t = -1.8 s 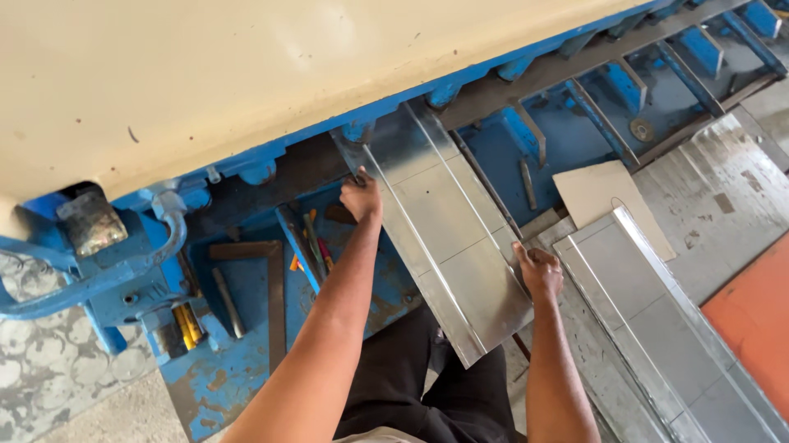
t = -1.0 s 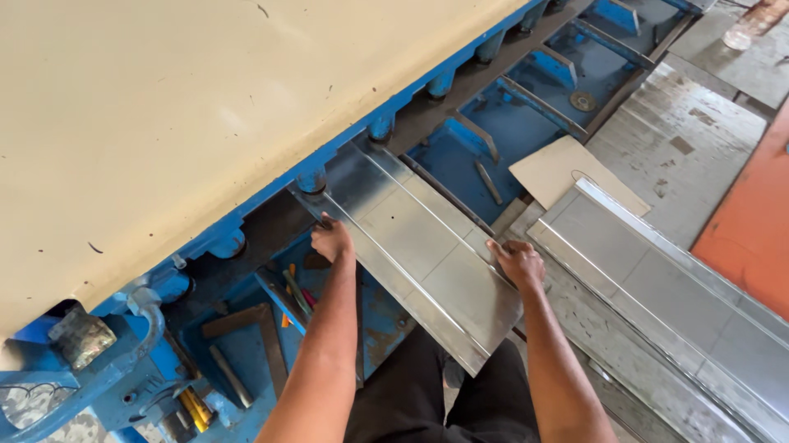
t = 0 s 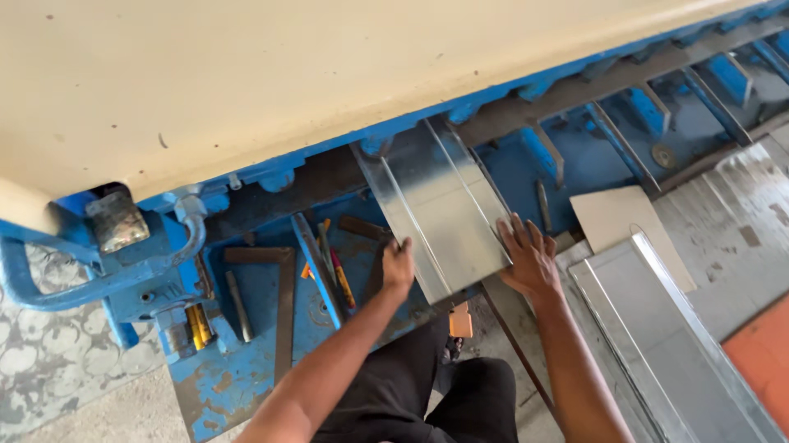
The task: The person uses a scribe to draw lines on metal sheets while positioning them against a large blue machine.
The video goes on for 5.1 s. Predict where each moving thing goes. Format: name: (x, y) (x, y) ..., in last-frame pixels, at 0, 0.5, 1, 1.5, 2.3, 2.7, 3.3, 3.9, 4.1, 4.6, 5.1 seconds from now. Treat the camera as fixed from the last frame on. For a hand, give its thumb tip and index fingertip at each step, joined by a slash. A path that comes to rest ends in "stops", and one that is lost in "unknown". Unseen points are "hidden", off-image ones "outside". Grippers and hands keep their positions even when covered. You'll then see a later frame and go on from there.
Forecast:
short ribbed metal sheet: (434, 209) (434, 199) (436, 199) (431, 198) (432, 202) (433, 202) (431, 197) (434, 200) (431, 201) (441, 197) (451, 219)
left hand: (408, 237)/(406, 241) (384, 191)/(382, 185) (379, 184)/(379, 181) (379, 185)/(377, 182) (378, 188)/(377, 185) (378, 189)/(377, 185) (378, 185)/(380, 190) (380, 184)/(383, 191) (379, 186)/(383, 194) (435, 275)/(432, 241) (353, 416)/(363, 390)
right hand: (503, 275)/(503, 221) (488, 254)/(487, 201) (497, 246)/(494, 198) (499, 248)/(498, 197) (502, 257)/(501, 203) (500, 257)/(501, 203) (498, 256)/(498, 202) (502, 260)/(502, 204) (502, 260)/(500, 205) (501, 272)/(513, 231) (501, 394)/(520, 386)

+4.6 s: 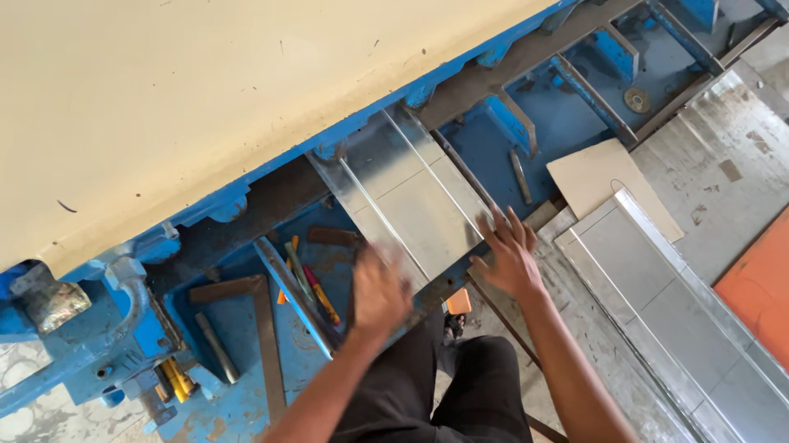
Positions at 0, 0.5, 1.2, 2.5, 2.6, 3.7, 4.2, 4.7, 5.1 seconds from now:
short ribbed metal sheet: (401, 194) (415, 216) (394, 192) (372, 154) (373, 157) (371, 155) (378, 158) (367, 156) (371, 149)
left hand: (408, 282)/(397, 248) (354, 439)/(359, 410) (414, 289)/(397, 246) (360, 203)/(336, 178) (359, 202)/(337, 177) (359, 204)/(336, 178) (365, 204)/(345, 179) (356, 204)/(335, 180) (354, 206)/(337, 179)
right hand: (477, 260)/(481, 217) (496, 387)/(514, 374) (455, 251)/(446, 205) (413, 171)/(427, 124) (414, 171)/(428, 124) (410, 173)/(418, 132) (419, 179)/(427, 137) (408, 184)/(416, 136) (413, 178)/(419, 136)

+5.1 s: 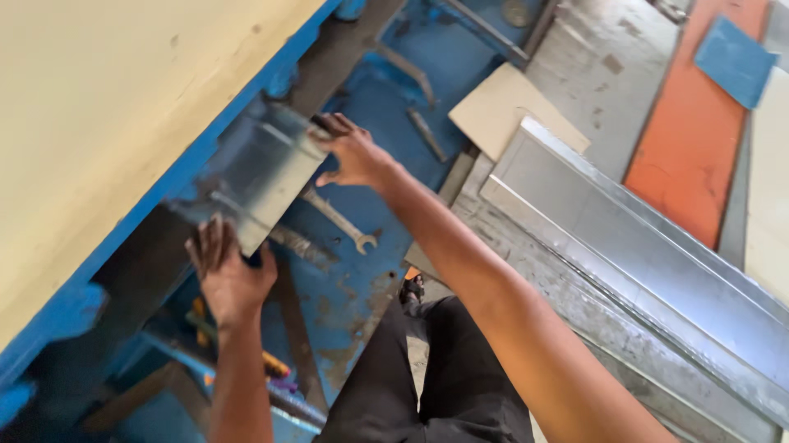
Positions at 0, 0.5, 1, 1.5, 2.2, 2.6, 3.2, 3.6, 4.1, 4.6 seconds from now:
long ribbed metal sheet: (641, 265) (641, 265) (661, 267) (644, 255) (720, 296) (734, 285) (669, 327) (593, 325) (515, 302) (454, 273)
left hand: (262, 245)/(228, 222) (265, 244)/(244, 247) (321, 363)/(310, 356) (340, 370)/(327, 362) (491, 331)/(475, 317) (465, 227)/(446, 224) (410, 305)/(406, 315) (258, 235)/(233, 223) (356, 281)/(335, 278) (305, 245)/(299, 250)
right hand: (320, 185)/(308, 134) (313, 180)/(324, 170) (484, 182)/(481, 179) (485, 180)/(489, 174) (545, 315)/(550, 301) (639, 326)/(629, 318) (583, 347)/(579, 362) (429, 308)/(411, 314) (541, 286)/(526, 277) (432, 252)/(435, 217)

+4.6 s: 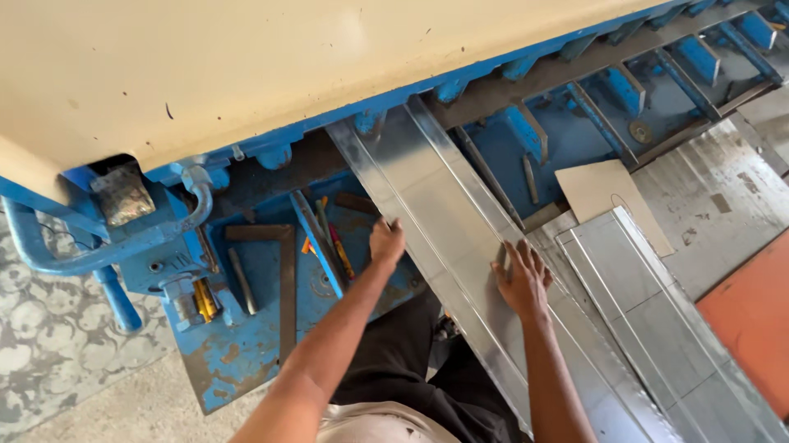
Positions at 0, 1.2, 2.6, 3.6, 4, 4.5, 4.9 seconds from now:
long ribbed metal sheet: (505, 289) (481, 271) (485, 277) (480, 267) (478, 268) (486, 277) (489, 278)
left hand: (398, 218)/(389, 223) (375, 161)/(371, 169) (374, 159)/(369, 162) (377, 156)/(371, 163) stops
right hand: (494, 263)/(508, 238) (547, 267)/(550, 272) (543, 271)/(546, 279) (545, 264)/(551, 266) (545, 267)/(551, 269) stops

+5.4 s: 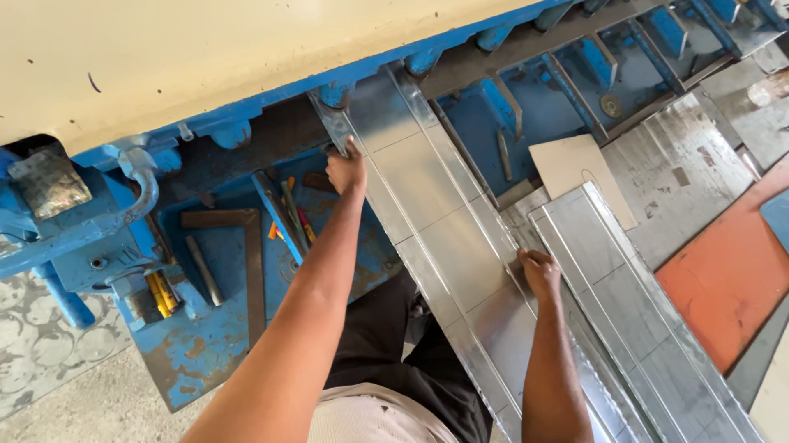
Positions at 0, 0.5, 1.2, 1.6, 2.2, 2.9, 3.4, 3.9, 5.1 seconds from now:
long ribbed metal sheet: (475, 268) (458, 249) (451, 245) (451, 241) (450, 236) (450, 235) (449, 237) (453, 246) (454, 242)
left hand: (350, 137)/(347, 155) (370, 187)/(373, 200) (342, 146)/(347, 149) (343, 143)/(334, 137) (333, 129)/(340, 140) (330, 130)/(336, 136) (330, 130)/(335, 137) (330, 134)/(334, 140) (331, 134)/(337, 144)
right hand: (522, 251)/(523, 256) (512, 232)/(515, 235) (495, 217)/(501, 219) (498, 213)/(499, 216) (496, 209)/(500, 210) (496, 207)/(499, 208) (496, 207)/(498, 208) (495, 212)/(499, 213) (497, 216)/(501, 217)

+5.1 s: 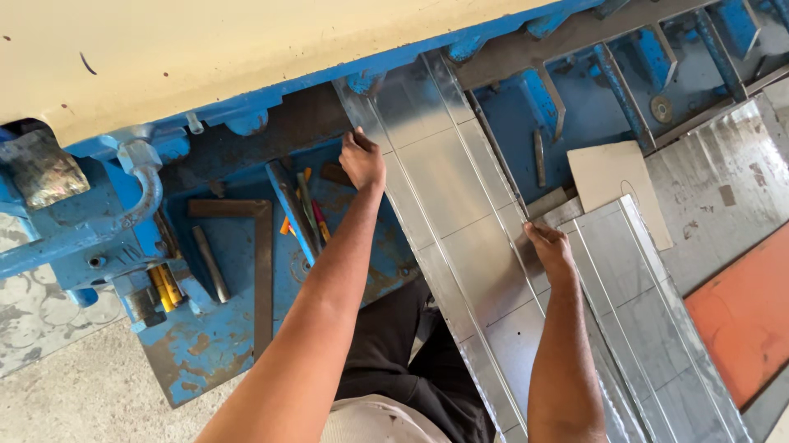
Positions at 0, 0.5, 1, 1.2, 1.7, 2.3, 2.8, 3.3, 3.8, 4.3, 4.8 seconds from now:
long ribbed metal sheet: (478, 252) (472, 251) (476, 255) (476, 258) (477, 264) (475, 247) (475, 231) (464, 232) (460, 235) (460, 233) (458, 228)
left hand: (358, 127)/(363, 138) (357, 127)/(362, 136) (355, 128)/(363, 143) (358, 121)/(362, 137) (355, 131)/(359, 145) (409, 230)/(413, 240) (374, 156)/(379, 161) (364, 143)/(368, 147) (358, 143)/(363, 149) (352, 138)/(360, 141) (356, 140)/(361, 143)
right hand: (526, 227)/(529, 226) (524, 225)/(528, 225) (524, 222)/(527, 226) (523, 225)/(526, 233) (524, 227)/(526, 228) (548, 270)/(556, 274) (526, 201)/(531, 215) (521, 197)/(525, 204) (514, 222)/(522, 224) (591, 383)/(601, 398) (590, 365)/(584, 365)

